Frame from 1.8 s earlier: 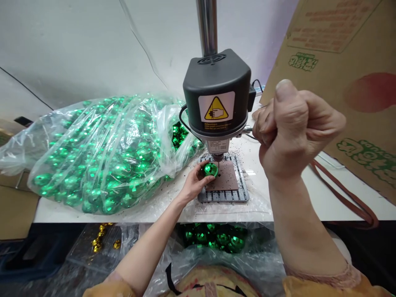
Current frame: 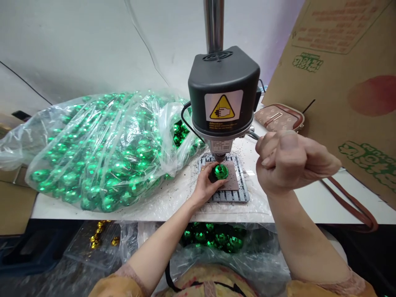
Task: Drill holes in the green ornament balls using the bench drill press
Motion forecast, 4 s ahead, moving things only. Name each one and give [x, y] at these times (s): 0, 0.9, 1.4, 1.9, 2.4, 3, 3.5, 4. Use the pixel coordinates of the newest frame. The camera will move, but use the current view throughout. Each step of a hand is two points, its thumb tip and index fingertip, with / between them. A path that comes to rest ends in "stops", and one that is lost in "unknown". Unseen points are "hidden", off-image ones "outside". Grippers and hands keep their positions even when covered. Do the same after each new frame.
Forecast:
drill press feed lever: [258, 139] [257, 145] [258, 129] [257, 130] [257, 129] [258, 131] [259, 130] [261, 132]
green ornament ball: [221, 172] [220, 172] [219, 230] hidden hidden hidden hidden hidden
green ornament ball: hidden hidden hidden hidden [181, 130] [201, 164] [214, 163] [220, 167]
left hand: [228, 179]/[220, 163] [227, 178]/[220, 163] [230, 249]/[227, 226] unknown
right hand: [277, 135]/[276, 168] [261, 158]/[271, 181] [285, 85]/[272, 133] [287, 87]/[272, 135] [287, 90]/[272, 137] [289, 90]/[273, 137] [292, 89]/[274, 138] [293, 93]/[278, 140]

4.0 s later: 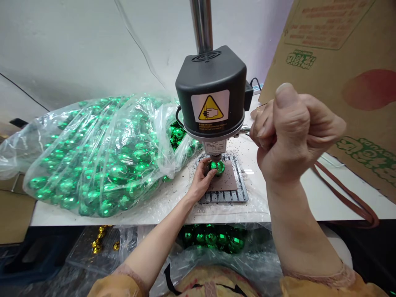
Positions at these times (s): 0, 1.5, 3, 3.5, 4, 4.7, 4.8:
green ornament ball: [217, 167] [218, 173] [213, 241] hidden hidden hidden hidden
green ornament ball: hidden hidden hidden hidden [180, 140] [210, 168] [212, 168]
left hand: [216, 167]/[212, 158] [221, 180]/[215, 166] [217, 261]/[224, 248] unknown
right hand: [279, 92]/[269, 139] [268, 140]/[264, 167] [278, 96]/[265, 141] [278, 100]/[264, 144] stops

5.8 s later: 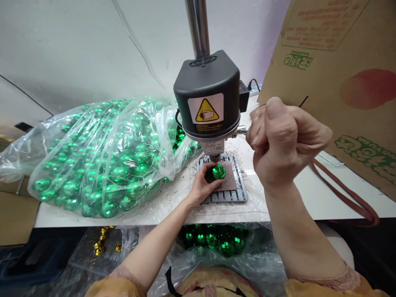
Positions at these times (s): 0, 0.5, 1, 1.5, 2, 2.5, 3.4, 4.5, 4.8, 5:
drill press feed lever: [247, 132] [247, 135] [247, 139] [247, 142] [245, 136] [244, 133] [244, 130] [246, 135] stops
green ornament ball: [218, 172] [219, 172] [219, 173] [219, 172] [219, 173] [208, 241] hidden hidden hidden hidden
left hand: [223, 180]/[216, 166] [224, 181]/[216, 165] [224, 181]/[216, 166] [224, 181]/[216, 166] [224, 180]/[215, 165] [209, 258]/[218, 245] unknown
right hand: [266, 104]/[258, 145] [270, 122]/[259, 158] [261, 140]/[270, 170] [256, 153]/[268, 175] [267, 114]/[261, 153] [267, 94]/[259, 137] [267, 97]/[258, 139] [269, 99]/[259, 143] stops

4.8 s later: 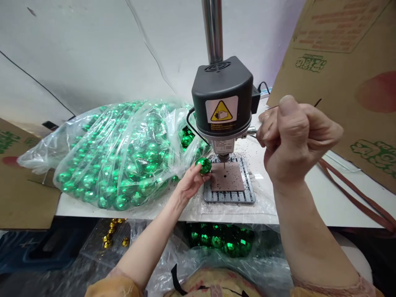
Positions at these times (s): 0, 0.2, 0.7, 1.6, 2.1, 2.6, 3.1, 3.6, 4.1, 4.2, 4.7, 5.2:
drill press feed lever: [257, 133] [258, 133] [260, 133] [263, 130] [260, 135] [258, 138] [257, 144] [256, 134] stops
green ornament ball: [204, 166] [204, 168] [211, 166] [226, 171] [226, 172] [226, 172] [226, 173] [222, 214] hidden hidden hidden hidden
left hand: [203, 162]/[205, 162] [208, 166]/[202, 163] [212, 165]/[209, 157] [233, 177]/[225, 164] [232, 177]/[226, 164] [232, 178]/[226, 165] [232, 178]/[225, 165] [231, 220]/[222, 203] [201, 206]/[211, 202] [192, 167]/[200, 162] [189, 140]/[190, 133] [195, 137]/[193, 132]
right hand: [278, 101]/[269, 142] [281, 101]/[269, 141] [282, 102]/[269, 142] [282, 105]/[268, 142] [280, 124]/[268, 158] [271, 141]/[274, 170] [264, 156]/[273, 179] [284, 92]/[272, 134] [283, 97]/[270, 137] [282, 97]/[270, 138] [279, 101]/[267, 139] [280, 102]/[268, 141]

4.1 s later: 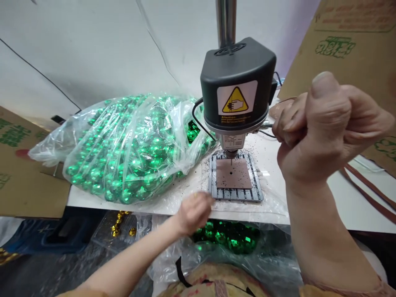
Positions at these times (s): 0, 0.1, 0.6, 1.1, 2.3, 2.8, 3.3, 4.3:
drill press feed lever: [272, 125] [273, 124] [274, 124] [275, 125] [277, 125] [281, 126] [282, 125] [274, 132]
green ornament ball: hidden hidden hidden [195, 130] [218, 165] [229, 165] [232, 167] [234, 169]
left hand: [206, 203]/[216, 198] [197, 163]/[206, 158] [194, 135]/[195, 127] [200, 131]/[198, 126] [220, 165]/[217, 158] [230, 168]/[225, 157] [236, 172]/[229, 160] [238, 175]/[231, 161]
right hand: [317, 79]/[293, 131] [316, 79]/[292, 131] [310, 85]/[289, 133] [312, 87]/[289, 135] [321, 87]/[294, 137] [320, 89]/[292, 137] [321, 88]/[293, 138] [299, 130]/[288, 165]

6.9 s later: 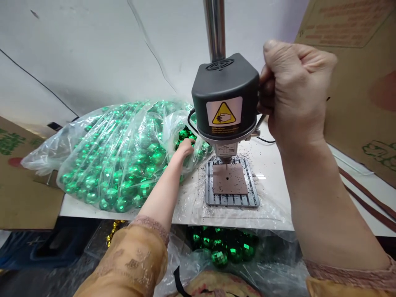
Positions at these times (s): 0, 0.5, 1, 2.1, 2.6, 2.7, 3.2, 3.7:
drill press feed lever: [262, 119] [264, 116] [265, 117] [266, 117] [265, 117] [266, 119] [266, 129] [263, 137]
green ornament ball: hidden [189, 140] [203, 164] [223, 169] [228, 174] stops
left hand: [198, 147]/[197, 142] [194, 147]/[195, 141] [198, 154]/[202, 151] [227, 175]/[220, 162] [234, 182]/[226, 168] stops
right hand: [268, 43]/[263, 82] [267, 31]/[260, 80] [280, 9]/[261, 81] [290, 2]/[262, 80] [290, 2]/[262, 80] unknown

